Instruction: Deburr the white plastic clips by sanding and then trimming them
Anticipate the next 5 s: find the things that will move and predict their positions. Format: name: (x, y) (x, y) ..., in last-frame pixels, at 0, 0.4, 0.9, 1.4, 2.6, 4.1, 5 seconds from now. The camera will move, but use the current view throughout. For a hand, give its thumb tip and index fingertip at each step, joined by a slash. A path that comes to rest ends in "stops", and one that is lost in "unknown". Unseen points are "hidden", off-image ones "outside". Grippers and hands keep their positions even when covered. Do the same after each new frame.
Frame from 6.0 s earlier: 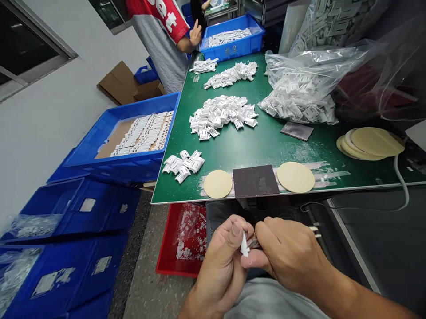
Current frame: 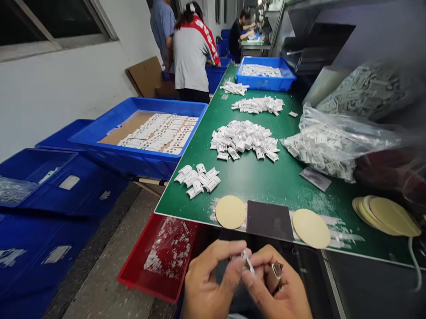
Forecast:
small metal trimming knife: (276, 270) (275, 279) (273, 279) (273, 280) (273, 283) (259, 287) (258, 288)
white plastic clip: (247, 261) (248, 263) (252, 275) (253, 276) (253, 272) (245, 284) (244, 280)
left hand: (246, 256)/(245, 248) (251, 253)/(252, 246) (258, 264)/(259, 255) (256, 264)/(257, 256) (256, 259)/(257, 255) (236, 246)/(251, 279) (235, 244)/(250, 274)
right hand: (248, 266)/(247, 268) (265, 283)/(271, 271) (263, 281)/(291, 290) (264, 289)/(294, 297) (264, 291)/(292, 297) (251, 307)/(267, 293) (252, 298)/(272, 302)

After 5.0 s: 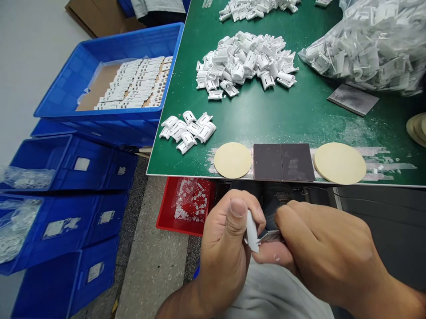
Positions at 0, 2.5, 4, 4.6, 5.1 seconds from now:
small metal trimming knife: (270, 237) (263, 237) (286, 236) (303, 242) (287, 248)
white plastic clip: (252, 230) (224, 128) stops
white plastic clip: hidden (233, 227) (262, 228) (266, 226) (266, 241)
left hand: (235, 194)/(259, 225) (152, 215)/(157, 217) (264, 216)/(259, 210) (267, 215)/(263, 207) (260, 213)/(271, 224)
right hand: (262, 252)/(289, 247) (236, 223)/(228, 238) (269, 254)/(309, 248) (274, 251)/(293, 259) (271, 273)/(288, 244)

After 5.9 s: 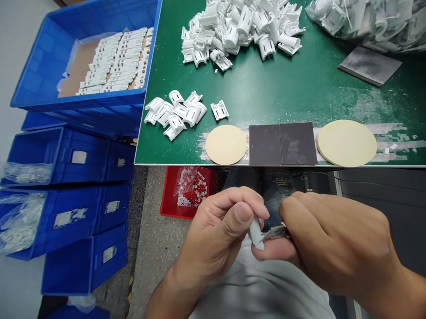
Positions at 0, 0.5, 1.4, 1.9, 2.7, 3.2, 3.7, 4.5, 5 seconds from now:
small metal trimming knife: (276, 232) (285, 251) (256, 248) (242, 247) (263, 228) (268, 223) (269, 220) (282, 248) (266, 240)
white plastic clip: hidden hidden (187, 5) (214, 223) (228, 213) (243, 218) (245, 217) (248, 209) (236, 216)
left hand: (248, 200)/(262, 216) (209, 126)/(216, 130) (184, 27)/(193, 23) (202, 221)/(210, 226) (223, 207)/(224, 194) (250, 205)/(245, 198) (252, 204)/(244, 197) (254, 198)/(248, 194) unknown
right hand: (257, 249)/(295, 239) (272, 265)/(292, 259) unknown

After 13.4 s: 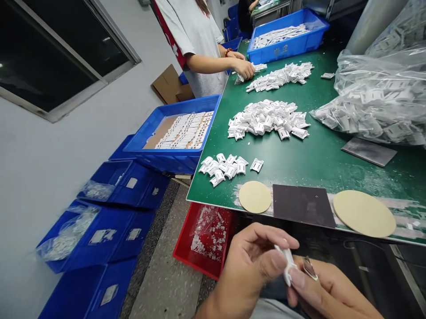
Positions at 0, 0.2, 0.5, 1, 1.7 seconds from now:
small metal trimming knife: hidden (310, 270) (287, 276) (287, 267) (289, 277)
white plastic clip: (288, 264) (262, 258) (269, 267) (272, 269) (275, 268)
left hand: (282, 253)/(283, 248) (259, 235)/(265, 244) (269, 240)/(272, 253) (272, 239)/(276, 255) (273, 239)/(277, 255)

